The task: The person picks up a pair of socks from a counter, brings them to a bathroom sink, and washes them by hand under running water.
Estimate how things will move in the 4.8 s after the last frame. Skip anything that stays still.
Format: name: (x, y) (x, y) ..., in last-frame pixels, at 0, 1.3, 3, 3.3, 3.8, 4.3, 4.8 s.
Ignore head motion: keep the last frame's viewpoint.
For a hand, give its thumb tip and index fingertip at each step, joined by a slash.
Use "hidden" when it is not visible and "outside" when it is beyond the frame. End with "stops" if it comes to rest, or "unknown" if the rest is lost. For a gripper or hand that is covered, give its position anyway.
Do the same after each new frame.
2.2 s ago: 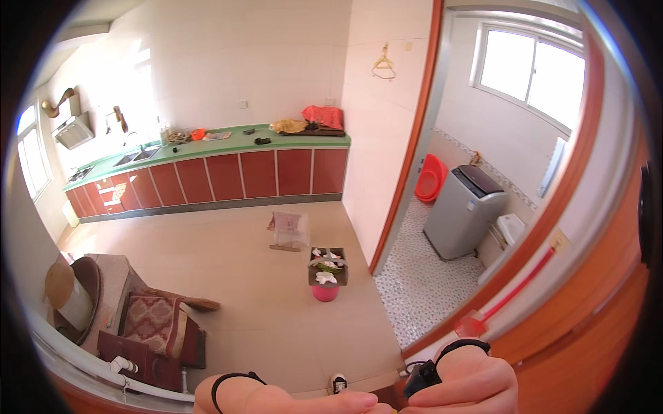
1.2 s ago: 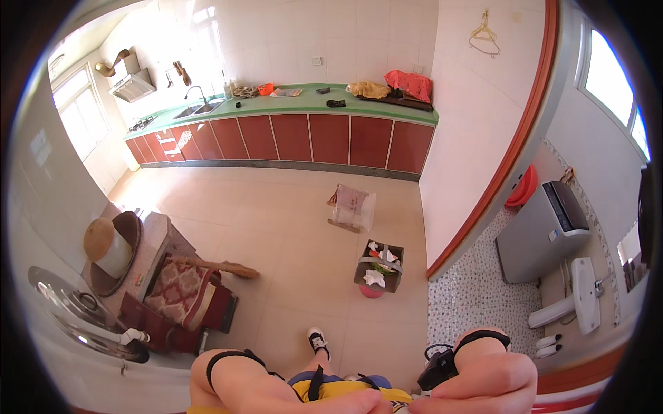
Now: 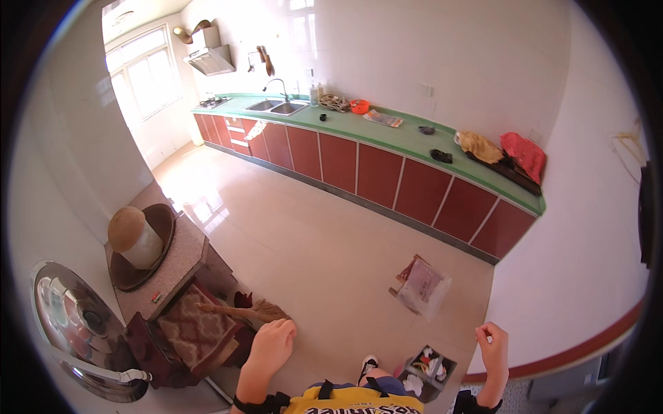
black striped socks: (441, 156) (441, 156) (441, 156) (442, 160) (461, 166) (452, 162) (424, 156)
left hand: (290, 335)/(291, 333) (297, 199)/(296, 198) (356, 137)/(356, 138) (366, 130)/(366, 131) (382, 129)/(382, 131) (389, 137)/(389, 139) (369, 138)/(370, 140)
right hand: (484, 330)/(484, 335) (425, 187)/(424, 188) (425, 156)/(438, 153) (429, 161)/(442, 159) (449, 166)/(460, 165) (440, 165)/(450, 162) (416, 162)/(420, 157)

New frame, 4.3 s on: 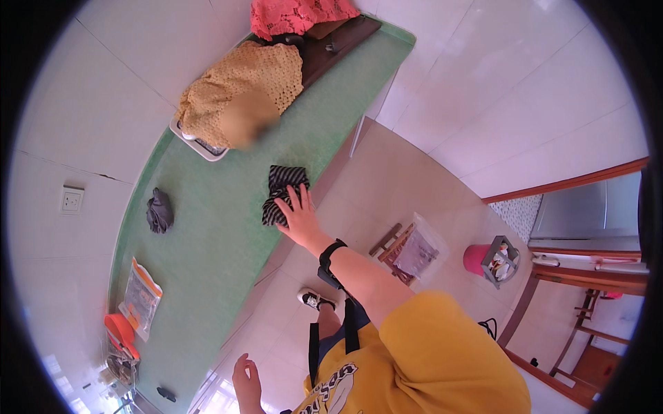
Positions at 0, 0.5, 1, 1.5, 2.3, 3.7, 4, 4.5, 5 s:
black striped socks: (284, 193) (265, 266) (368, 304) (450, 326) (484, 326) (470, 351) (470, 346) (459, 351) (457, 349)
left hand: (251, 364)/(247, 357) (271, 402)/(267, 394) outside/(293, 411) outside outside outside outside outside outside
right hand: (280, 223)/(280, 198) (275, 281)/(263, 272) (368, 312)/(367, 296) (450, 330)/(448, 318) (485, 331)/(484, 318) (473, 357)/(470, 341) (474, 350)/(471, 339) (464, 355)/(459, 345) (461, 353)/(454, 344)

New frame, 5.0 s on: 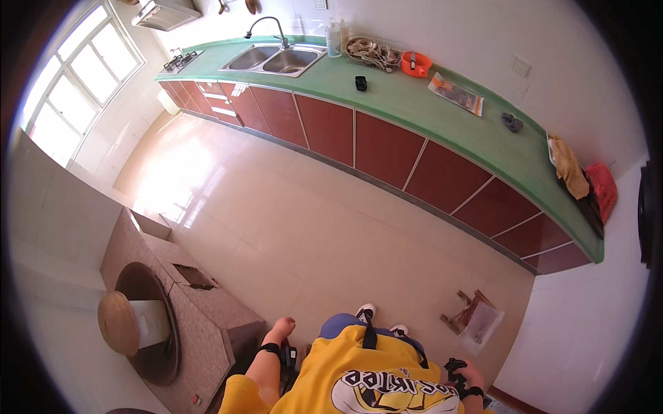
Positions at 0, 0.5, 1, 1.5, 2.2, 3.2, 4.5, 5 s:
black striped socks: (455, 369) (456, 366) (447, 386) outside outside outside outside outside
left hand: (294, 324)/(295, 323) (297, 323)/(298, 320) (305, 310)/(306, 308) (322, 291)/(323, 290) (350, 312)/(349, 310) (425, 347)/(423, 343) outside outside
right hand: (455, 374)/(459, 364) (456, 372)/(461, 362) (445, 391)/(452, 383) outside/(425, 413) outside outside outside outside

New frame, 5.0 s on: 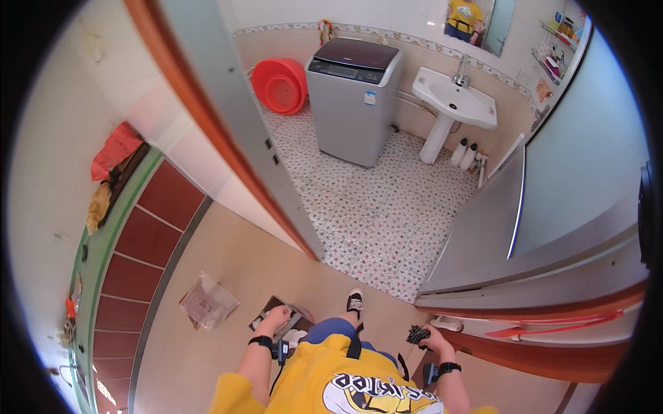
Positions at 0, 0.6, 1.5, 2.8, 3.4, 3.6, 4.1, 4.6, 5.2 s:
black striped socks: (417, 335) (456, 259) (471, 169) (468, 109) (459, 110) (457, 106) (456, 108) (452, 105) (453, 102)
left hand: (291, 314)/(291, 312) (317, 264)/(316, 261) (373, 166)/(370, 167) (450, 94)/(449, 95) (463, 107)/(457, 111) (461, 107)/(454, 106) (456, 106)/(454, 105) stops
right hand: (421, 345)/(424, 332) (456, 262)/(461, 252) (471, 170)/(474, 168) (467, 108)/(467, 108) (457, 107)/(459, 109) (457, 103)/(456, 105) (464, 109)/(462, 110) (466, 106)/(466, 109) (471, 89)/(469, 93)

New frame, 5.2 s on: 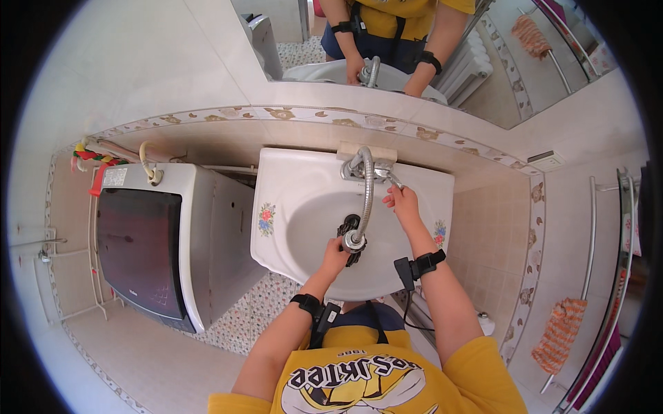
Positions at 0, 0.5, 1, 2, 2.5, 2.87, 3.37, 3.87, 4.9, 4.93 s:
black striped socks: (349, 234) (353, 234) (349, 240) (341, 254) (339, 256) (346, 255) (338, 256) (340, 243) (337, 238) (338, 237)
left hand: (353, 248)/(349, 241) (354, 244)/(358, 238) (347, 243)/(347, 237) (344, 240)/(341, 232) (342, 236)/(342, 233) (344, 240)/(349, 231) (336, 233)/(339, 232) (339, 233)/(334, 226) (336, 226)/(335, 224) (335, 225)/(335, 224)
right hand: (394, 186)/(390, 193) (394, 182)/(392, 193) (377, 211)/(374, 213) (351, 230)/(346, 232) (350, 233)/(344, 236) (356, 235)/(350, 233) (345, 230)/(341, 233) (347, 236)/(342, 231) (348, 231)/(344, 233) (349, 231)/(344, 234)

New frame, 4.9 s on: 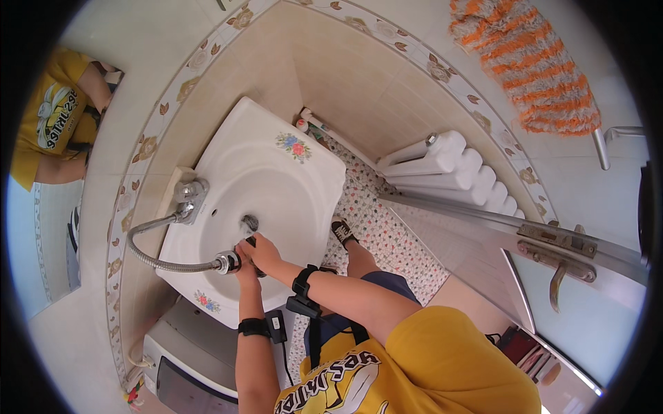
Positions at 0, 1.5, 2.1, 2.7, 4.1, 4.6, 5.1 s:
black striped socks: (251, 250) (245, 248) (248, 252) (251, 256) (269, 238) (255, 225) (259, 216)
left hand: (238, 247)/(242, 243) (239, 254)/(229, 250) (237, 251)/(237, 248) (240, 249)/(239, 246) (250, 245)/(259, 240) (258, 245)/(244, 239) (264, 235)/(254, 233)
right hand: (244, 241)/(251, 243) (242, 235)/(246, 229) (245, 231)/(252, 233) (238, 235)/(246, 236) (267, 221)/(264, 218) (241, 204)/(245, 206) (253, 195)/(250, 192)

